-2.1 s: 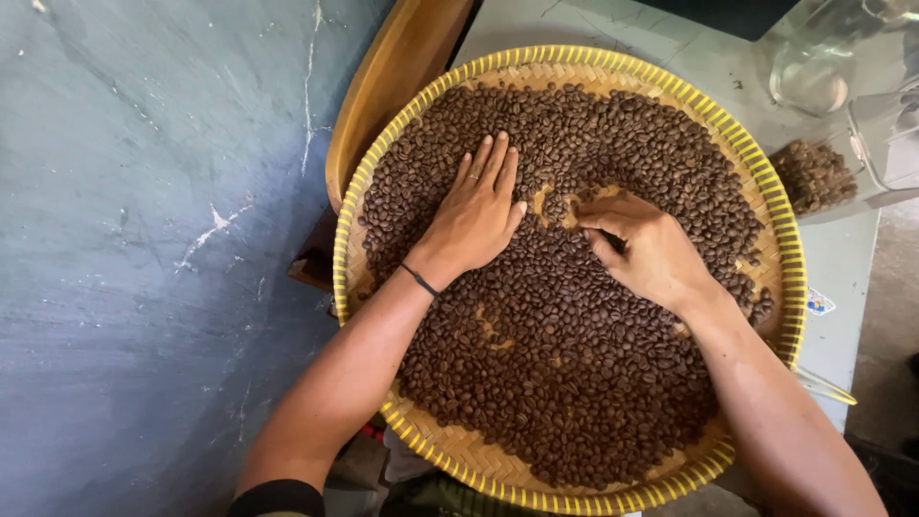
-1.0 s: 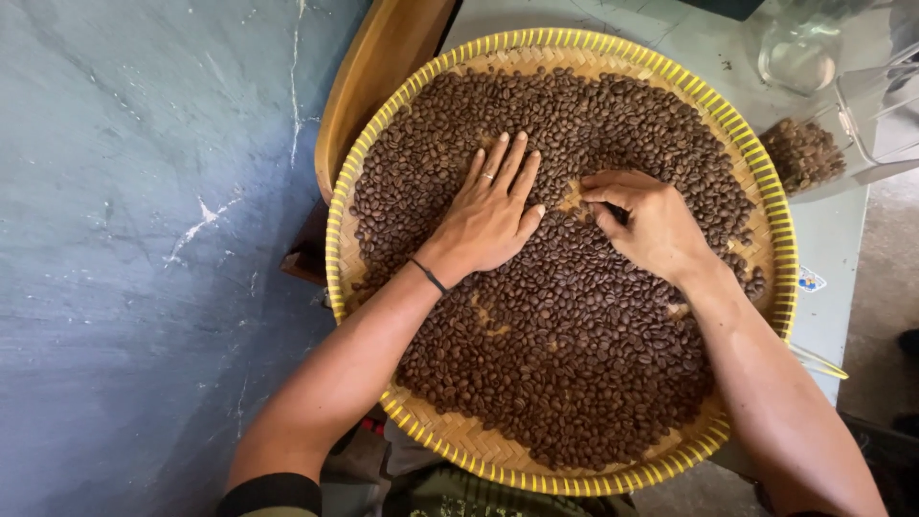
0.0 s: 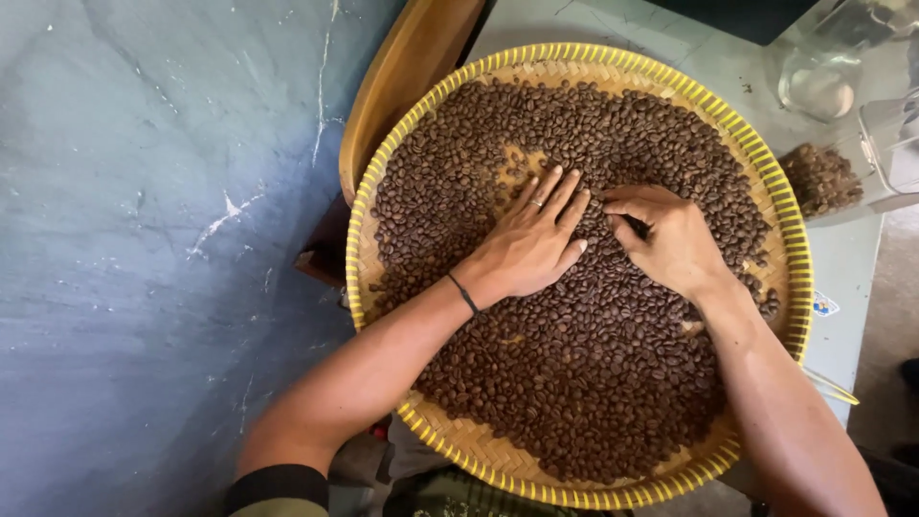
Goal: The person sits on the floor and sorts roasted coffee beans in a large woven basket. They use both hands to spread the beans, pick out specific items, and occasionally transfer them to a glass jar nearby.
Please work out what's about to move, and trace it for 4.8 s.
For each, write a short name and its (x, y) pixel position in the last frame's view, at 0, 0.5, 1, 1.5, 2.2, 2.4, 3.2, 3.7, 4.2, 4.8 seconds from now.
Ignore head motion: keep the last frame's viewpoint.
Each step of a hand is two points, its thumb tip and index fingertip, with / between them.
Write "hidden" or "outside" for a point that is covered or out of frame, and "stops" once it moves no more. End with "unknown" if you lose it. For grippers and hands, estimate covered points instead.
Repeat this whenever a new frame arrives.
left hand: (585, 244)/(586, 194) (572, 215)/(605, 150) (450, 162)/(461, 159) (463, 171)/(463, 169) (518, 166)/(522, 162) (539, 178)/(544, 172) (514, 195)/(511, 194) (506, 190)/(503, 189) (474, 165)/(482, 163) (491, 176)/(488, 178)
right hand: (612, 221)/(603, 209) (611, 221)/(601, 210) (614, 221)/(600, 211) (611, 220)/(600, 211) (609, 222)/(598, 212) (599, 223)/(588, 212) (597, 226)/(589, 217) (560, 256)/(553, 248) (555, 262)/(545, 254) (560, 255)/(552, 249)

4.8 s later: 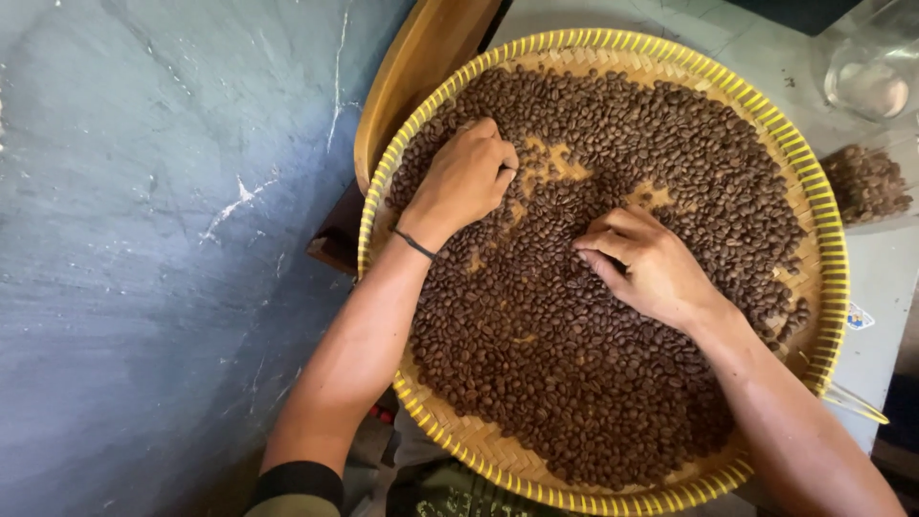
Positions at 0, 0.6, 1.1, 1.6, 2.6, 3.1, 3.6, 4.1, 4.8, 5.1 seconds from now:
left hand: (512, 170)/(508, 171) (578, 177)/(578, 169) (614, 210)/(619, 212) (530, 167)/(542, 164) (594, 203)/(595, 200) (605, 207)/(609, 208) (534, 163)/(540, 161) (544, 177)/(545, 172) (635, 269)/(657, 204) (642, 270)/(655, 207)
right hand: (581, 256)/(572, 250) (591, 240)/(594, 225) (615, 221)/(616, 206) (632, 210)/(631, 202) (621, 219)/(624, 206) (620, 220)/(611, 205) (622, 215)/(620, 205) (624, 205)/(623, 198) (693, 187)/(682, 174) (864, 142)/(857, 132)

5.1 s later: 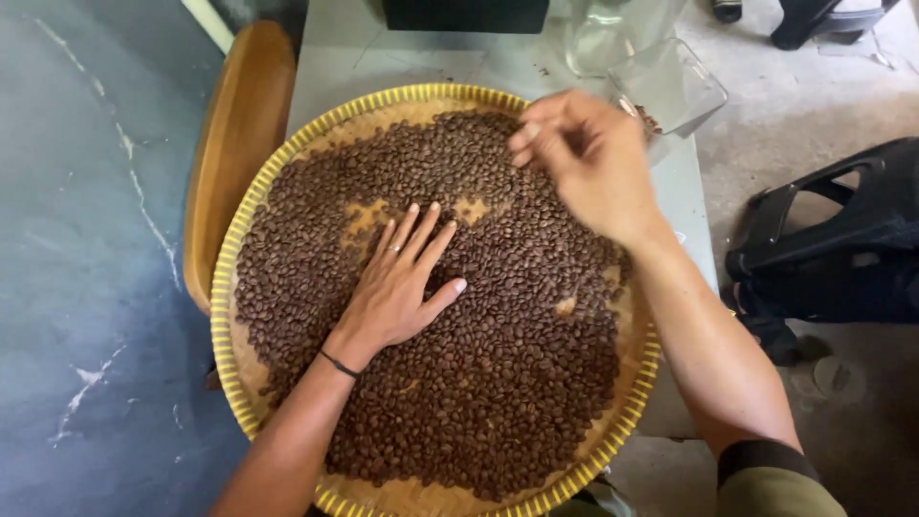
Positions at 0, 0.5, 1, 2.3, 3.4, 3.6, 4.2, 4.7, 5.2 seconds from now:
left hand: (463, 284)/(455, 225) (462, 281)/(453, 221) (460, 279)/(453, 223) (497, 351)/(511, 291) (414, 278)/(421, 232) (412, 302)/(413, 254) (343, 312)/(284, 268) (362, 313)/(301, 265) (368, 285)/(383, 268)
right hand: (530, 131)/(522, 125) (670, 64)/(665, 71) (677, 64)/(646, 58) (496, 214)/(462, 221) (508, 203)/(506, 211) (510, 207)/(502, 210) (492, 235)/(477, 229) (481, 246)/(464, 242) (479, 244)/(467, 240)

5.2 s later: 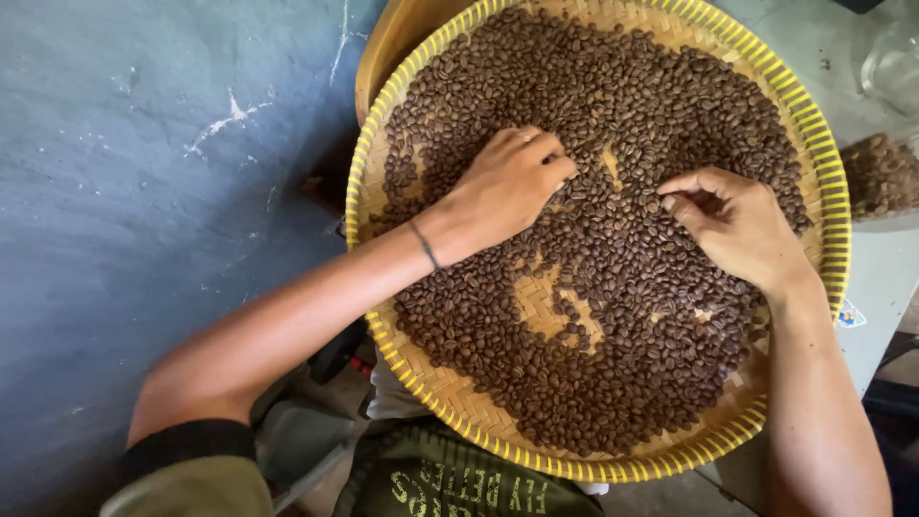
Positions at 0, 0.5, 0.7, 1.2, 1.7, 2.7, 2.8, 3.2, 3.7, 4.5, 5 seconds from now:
pile of roasted coffee beans: (592, 227) (593, 231) (593, 231) (593, 231) (593, 231) (600, 232) (598, 235) (599, 237) (582, 232) (571, 224) (561, 223)
left hand: (536, 183)/(559, 174) (540, 182)/(570, 183) (555, 177)/(572, 181) (653, 186)/(638, 186) (717, 176)/(705, 168) (678, 270)/(701, 215) (645, 238)/(658, 180) (516, 235)/(507, 166) (488, 262)/(491, 226) (437, 263)/(461, 244) (451, 267)/(457, 232)
right hand: (674, 207)/(659, 196) (673, 207)/(658, 195) (672, 210)/(658, 195) (671, 202)/(664, 182) (749, 158)/(741, 171) outside outside (737, 134)/(711, 107) (470, 177)/(464, 125) (622, 272)/(583, 251) (622, 328)/(622, 289)

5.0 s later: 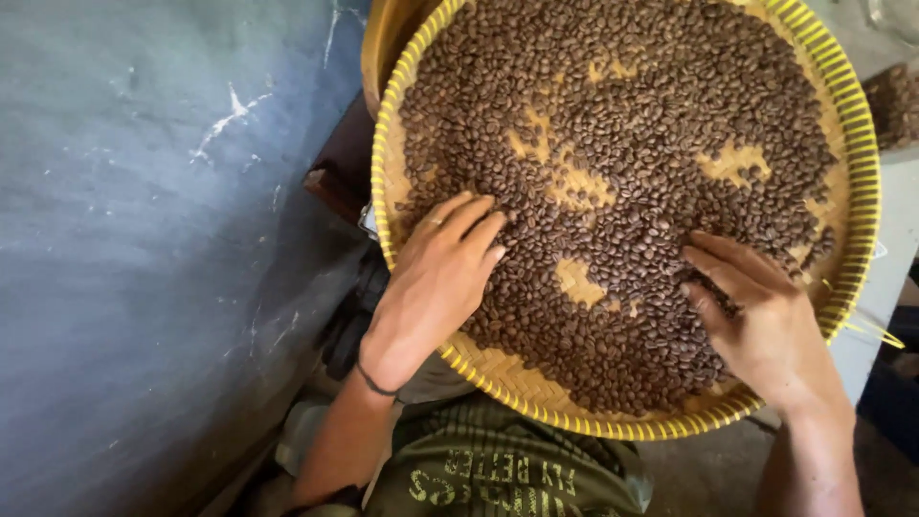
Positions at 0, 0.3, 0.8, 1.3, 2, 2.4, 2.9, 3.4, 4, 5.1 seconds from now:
pile of roasted coffee beans: (615, 190) (622, 188) (643, 177) (640, 177) (639, 191) (644, 189) (635, 197) (650, 193) (641, 197) (635, 194)
left hand: (503, 248)/(503, 211) (515, 265)/(507, 216) (545, 270)/(535, 206) (525, 254)/(515, 191) (526, 268)/(507, 193) (519, 237)/(480, 162) (519, 164)/(492, 91) (627, 232)/(617, 152) (617, 157)/(643, 131) (657, 189)/(636, 191)
right hand: (684, 288)/(680, 249) (673, 321)/(675, 267) (530, 415)/(511, 341) (524, 304)/(526, 237) (694, 157)/(681, 109) (751, 192)/(735, 151) (818, 232)/(818, 216) (803, 229)/(792, 221) (749, 247)/(735, 233) (728, 244)/(726, 227)

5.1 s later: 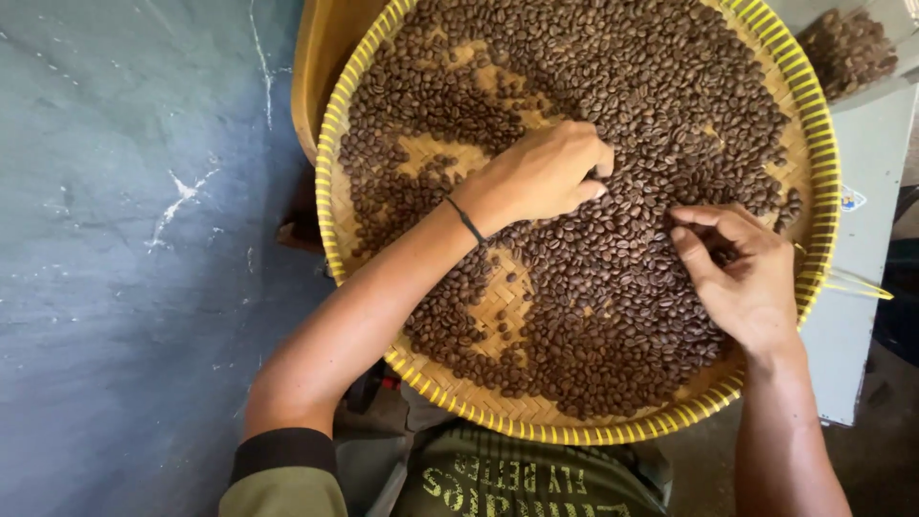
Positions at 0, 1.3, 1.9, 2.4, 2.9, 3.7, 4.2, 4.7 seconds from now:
left hand: (599, 188)/(579, 194) (510, 99)/(548, 70) (545, 125)/(576, 98) (550, 147)/(570, 136) (549, 149)/(562, 147) (514, 89)/(498, 29) (520, 89)/(491, 23) (518, 90)/(496, 32)
right hand: (678, 230)/(674, 214) (707, 104)/(663, 87) (631, 106)/(620, 89) (586, 178)/(573, 170) (587, 174)/(565, 171) (625, 88)/(616, 46) (605, 125)/(592, 118) (626, 88)/(613, 62)

